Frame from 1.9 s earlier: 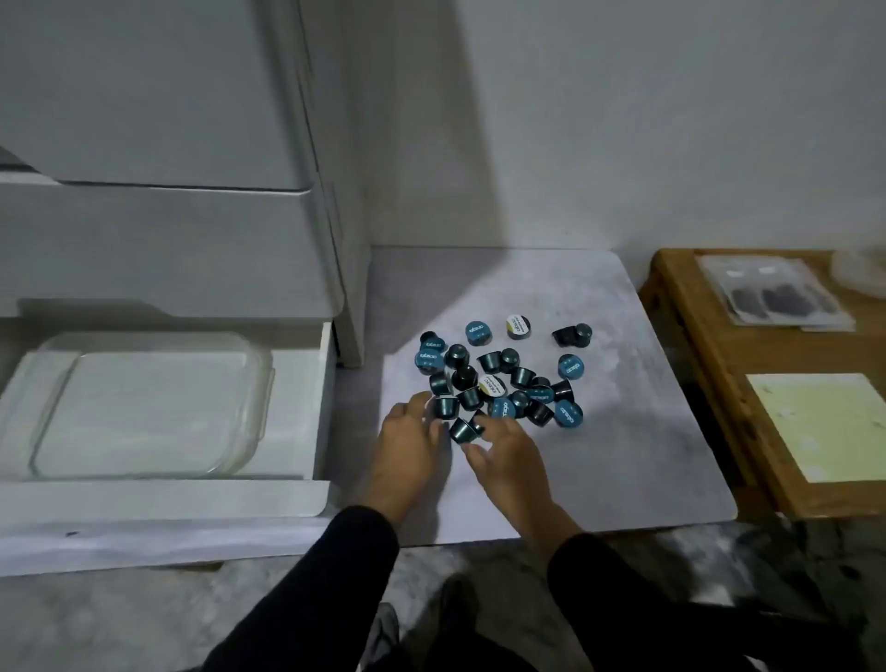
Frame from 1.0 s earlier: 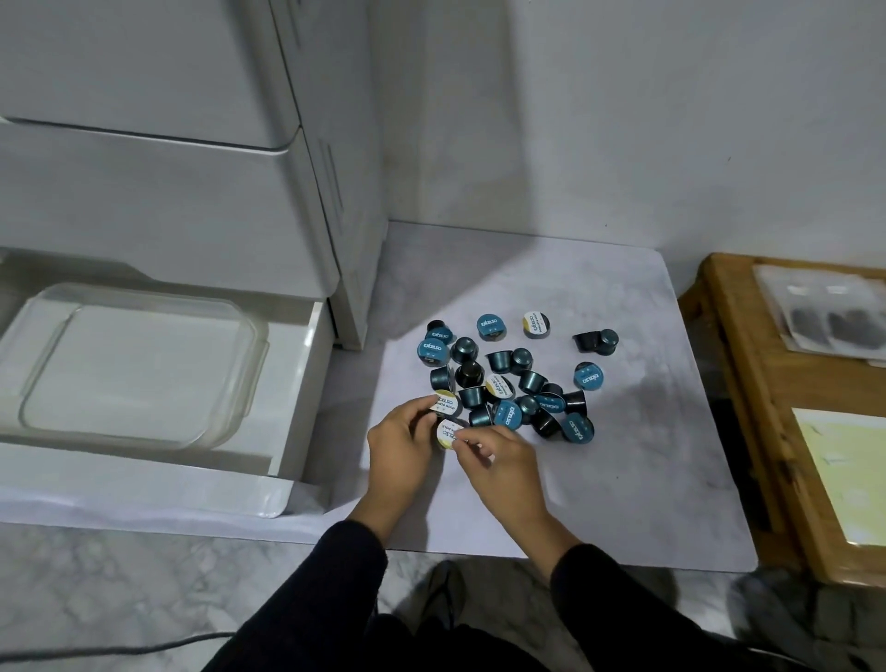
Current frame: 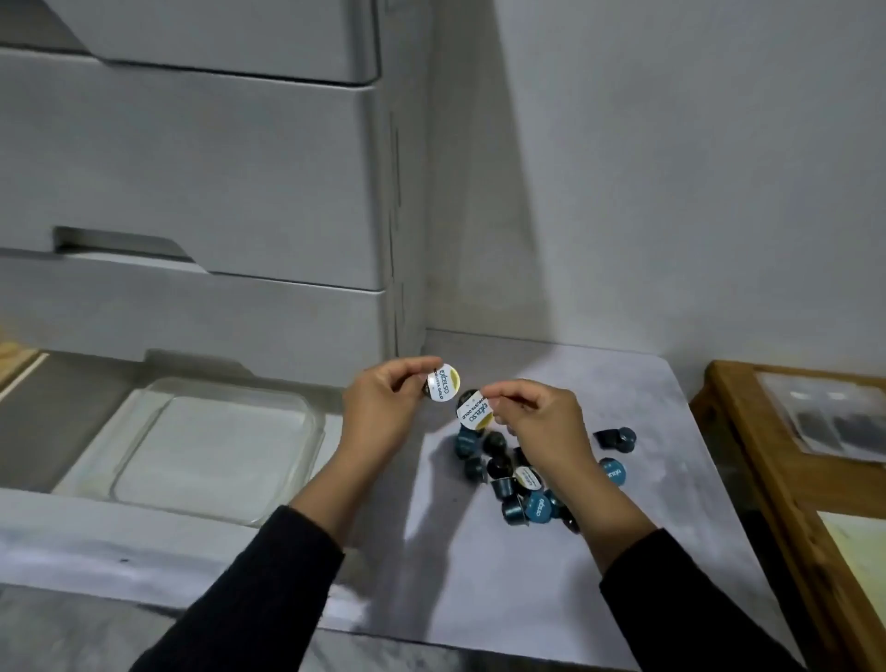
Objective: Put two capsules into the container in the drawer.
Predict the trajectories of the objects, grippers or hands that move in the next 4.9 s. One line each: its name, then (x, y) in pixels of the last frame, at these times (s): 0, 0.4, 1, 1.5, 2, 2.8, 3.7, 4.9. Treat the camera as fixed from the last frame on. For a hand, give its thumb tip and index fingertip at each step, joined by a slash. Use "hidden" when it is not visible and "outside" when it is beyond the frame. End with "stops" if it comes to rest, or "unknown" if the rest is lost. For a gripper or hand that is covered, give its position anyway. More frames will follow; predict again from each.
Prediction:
white-lidded coffee capsule: (442, 384) (207, 398) (122, 469) (117, 480) stops
white-lidded coffee capsule: (475, 412) (272, 423) (165, 468) (148, 484) stops
left hand: (424, 373)/(444, 364) (198, 383)/(218, 382) (118, 442)/(142, 456) (121, 449)/(135, 460) (116, 446)/(129, 454) (125, 426)/(138, 391) (486, 481)/(491, 454) (444, 480)/(452, 469)
right hand: (497, 398)/(482, 391) (291, 408)/(274, 404) (180, 456)/(164, 455) (161, 469)/(159, 463) (153, 474)/(153, 468) (157, 440)/(199, 417) (518, 514)/(525, 503) (504, 513)/(499, 497)

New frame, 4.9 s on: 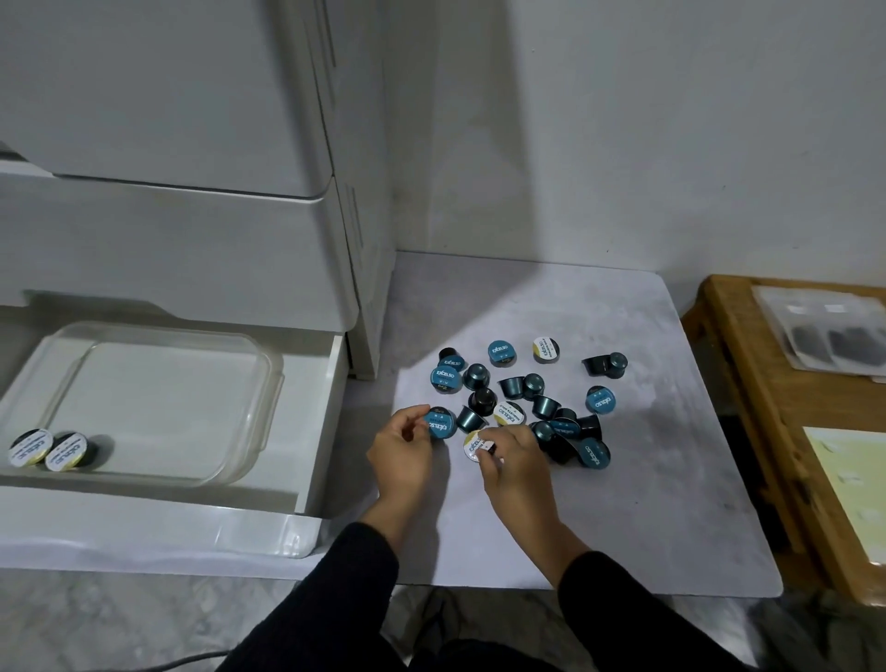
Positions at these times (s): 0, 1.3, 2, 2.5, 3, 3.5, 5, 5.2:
blue-lidded coffee capsule: (439, 423) (162, 360) (104, 444) (115, 454) (107, 454) stops
white-lidded coffee capsule: (479, 445) (243, 379) (165, 442) (150, 457) (142, 456) stops
left hand: (419, 421)/(427, 408) (148, 342)/(167, 335) (105, 421)/(127, 426) (110, 432)/(131, 431) (95, 439)/(119, 435) (91, 380)/(123, 369) (469, 434)/(480, 399) (477, 424)/(484, 403)
right hand: (485, 451)/(479, 435) (269, 363)/(239, 354) (176, 426)/(171, 421) (160, 434)/(162, 423) (148, 439)/(153, 432) (131, 390)/(163, 381) (526, 458)/(533, 429) (521, 450)/(522, 429)

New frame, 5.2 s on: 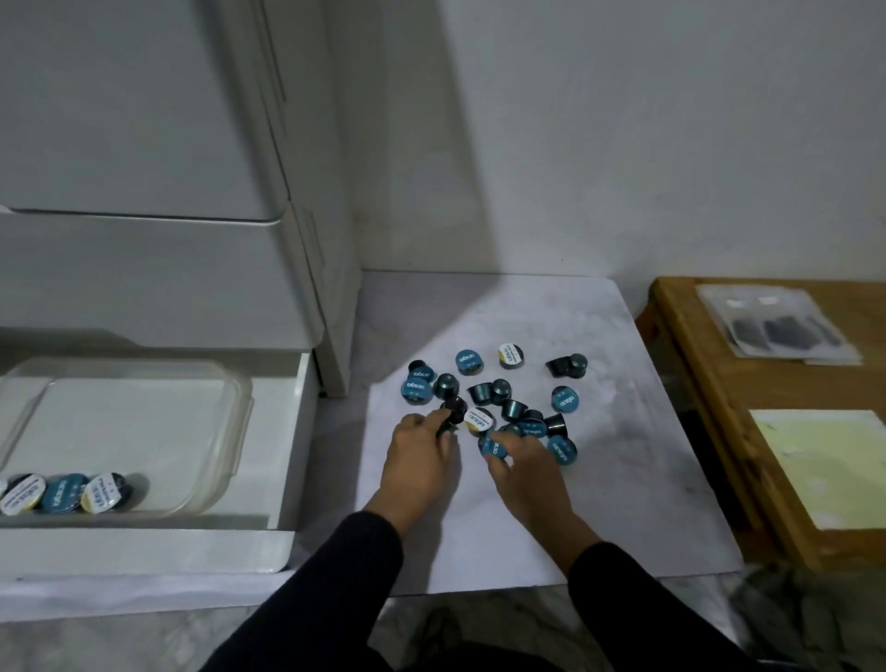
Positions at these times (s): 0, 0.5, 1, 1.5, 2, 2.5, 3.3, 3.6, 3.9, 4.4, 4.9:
white-lidded coffee capsule: (446, 427) (454, 449) (433, 384) (212, 385) (104, 439) (135, 478) (131, 493) stops
blue-lidded coffee capsule: (493, 445) (483, 454) (472, 389) (252, 387) (146, 432) (165, 472) (171, 490) stops
left hand: (447, 431)/(453, 410) (441, 443)/(457, 442) (412, 367)/(435, 366) (187, 361)/(207, 363) (85, 415)/(103, 422) (124, 458)/(144, 456) (117, 427)/(147, 422) (100, 397)/(120, 368) (126, 388)/(130, 333) (416, 422)/(421, 387) (444, 423)/(450, 416)
right hand: (491, 453)/(492, 433) (500, 453)/(487, 443) (494, 379)/(473, 374) (269, 367)/(235, 366) (155, 413)/(124, 414) (169, 447)/(150, 455) (139, 440)/(163, 421) (117, 424)/(150, 401) (185, 403)/(215, 375) (455, 433)/(462, 410) (484, 438)/(484, 427)

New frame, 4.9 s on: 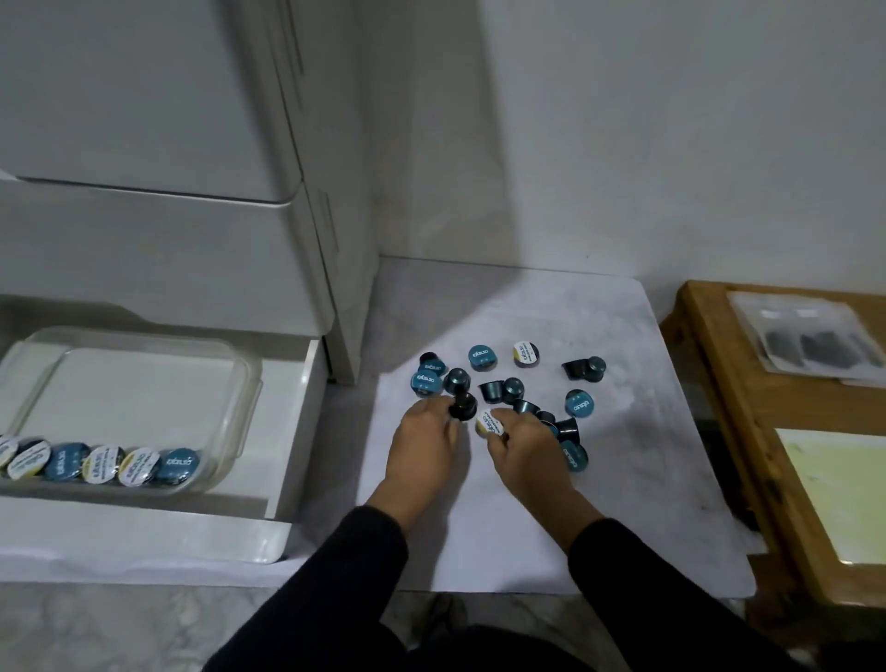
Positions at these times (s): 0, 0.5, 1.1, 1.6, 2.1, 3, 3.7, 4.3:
blue-lidded coffee capsule: (462, 406) (458, 410) (441, 426) (458, 413) (410, 355) (40, 407) (37, 419) (16, 421)
white-lidded coffee capsule: (490, 424) (481, 429) (478, 431) (489, 418) (457, 359) (87, 408) (84, 418) (62, 424)
left hand: (452, 420)/(458, 414) (457, 416)/(466, 401) (457, 425)/(446, 411) (438, 407)/(452, 398) (384, 342)/(407, 330) (15, 385)/(38, 386) (14, 388)/(42, 398) (9, 403)/(26, 398)
right hand: (492, 439)/(493, 427) (490, 428)/(483, 410) (487, 433)/(482, 413) (507, 413)/(495, 407) (479, 352)/(461, 342) (92, 398)/(56, 392) (81, 413)/(68, 406) (50, 420)/(48, 408)

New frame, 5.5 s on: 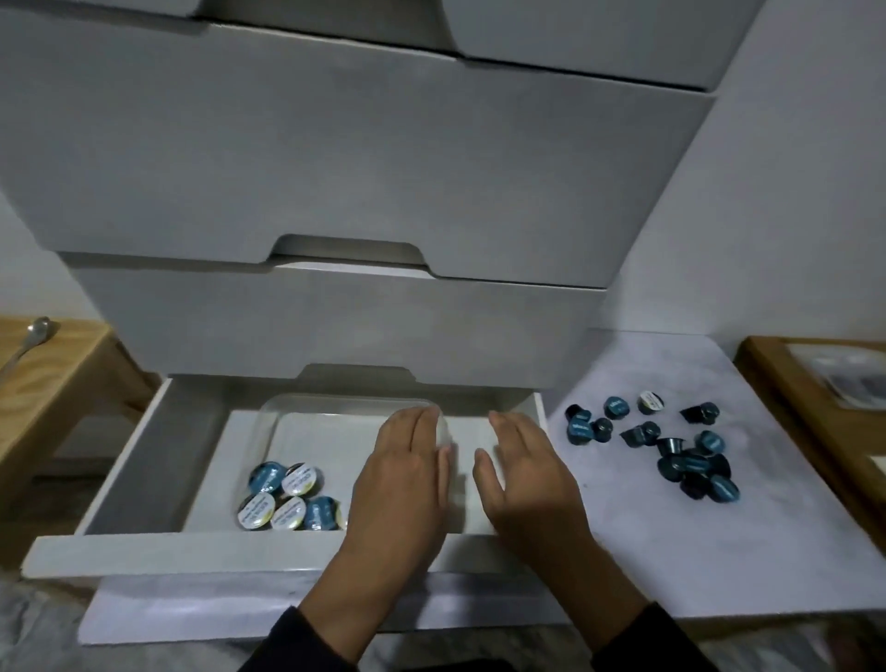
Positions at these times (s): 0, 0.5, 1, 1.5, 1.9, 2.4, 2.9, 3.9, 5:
white-lidded coffee capsule: (671, 467) (671, 467) (674, 467) (648, 468) (628, 469) (623, 472) (643, 450) (371, 445) (329, 481)
blue-lidded coffee capsule: (695, 485) (694, 483) (693, 481) (682, 482) (674, 476) (667, 477) (668, 450) (411, 439) (360, 480)
left hand: (459, 450)/(434, 384) (687, 478)/(673, 448) (684, 469)/(690, 458) (665, 467)/(669, 453) (636, 454)/(630, 449) (633, 461)/(631, 453) (639, 449)/(653, 438) (363, 428)/(375, 430) (317, 460)/(333, 464)
right hand: (478, 449)/(492, 446) (700, 484)/(702, 459) (702, 490)/(701, 481) (688, 501)/(689, 488) (682, 494)/(684, 478) (682, 478)/(669, 471) (693, 449)/(679, 441) (426, 426)/(413, 422) (377, 474)/(370, 467)

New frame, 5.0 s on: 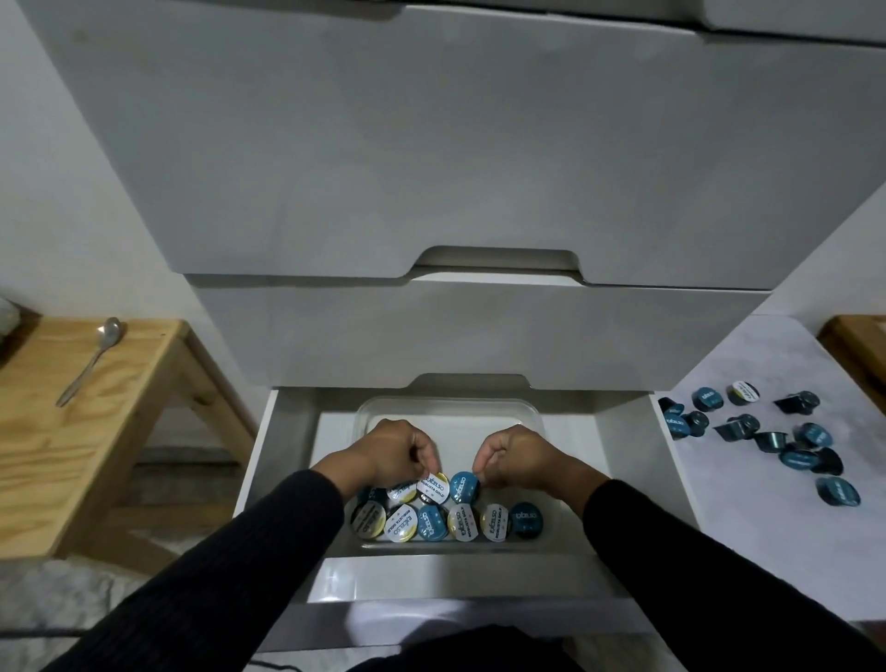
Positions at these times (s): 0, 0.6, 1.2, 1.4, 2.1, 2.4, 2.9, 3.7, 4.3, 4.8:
blue-lidded coffee capsule: (676, 427) (676, 427) (676, 427) (676, 427) (677, 426) (673, 426) (670, 429) (708, 402) (640, 439) (496, 466)
blue-lidded coffee capsule: (696, 423) (696, 423) (696, 423) (696, 423) (694, 423) (693, 423) (692, 419) (740, 390) (694, 415) (529, 463)
left hand: (421, 467)/(438, 472) (434, 434)/(426, 398) (621, 434)/(602, 395) (739, 433)/(718, 401) (695, 439)/(688, 419) (687, 429)/(690, 413) (678, 429)/(677, 416) (715, 397)/(725, 386) (644, 423)/(676, 419) (488, 451)/(505, 449)
right hand: (483, 481)/(478, 475) (468, 444)/(470, 415) (645, 451)/(644, 436) (748, 444)/(731, 428) (711, 426)/(695, 412) (703, 423)/(690, 413) (702, 413)/(688, 411) (764, 390)/(751, 377) (715, 407)/(719, 402) (542, 446)/(529, 448)

